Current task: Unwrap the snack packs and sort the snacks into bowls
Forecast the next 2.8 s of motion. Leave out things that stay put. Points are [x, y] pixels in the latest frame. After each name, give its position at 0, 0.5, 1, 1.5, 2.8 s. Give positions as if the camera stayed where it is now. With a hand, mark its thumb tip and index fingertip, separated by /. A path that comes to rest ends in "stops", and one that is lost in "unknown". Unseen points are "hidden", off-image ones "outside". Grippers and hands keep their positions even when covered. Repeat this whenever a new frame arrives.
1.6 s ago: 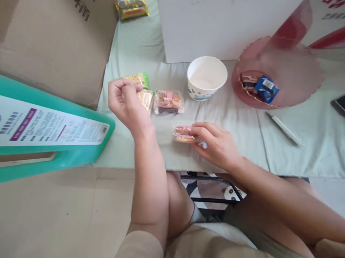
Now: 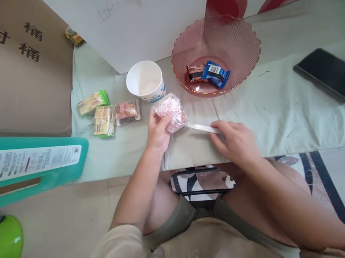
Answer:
pink snack in clear wrapper: [170, 113] [186, 111] [177, 108] [175, 112] [194, 119]
white pen-shaped craft knife: [208, 129] [203, 124] [200, 130] [226, 115] [257, 103]
left hand: [173, 113]/[165, 107] [193, 121]/[181, 109] [171, 109]/[164, 107] [172, 113]/[161, 104] [159, 125]/[159, 121]
right hand: [215, 130]/[216, 127] [201, 128]/[201, 137] [199, 133]/[199, 143] [225, 120]/[220, 112] [246, 115]/[242, 115]

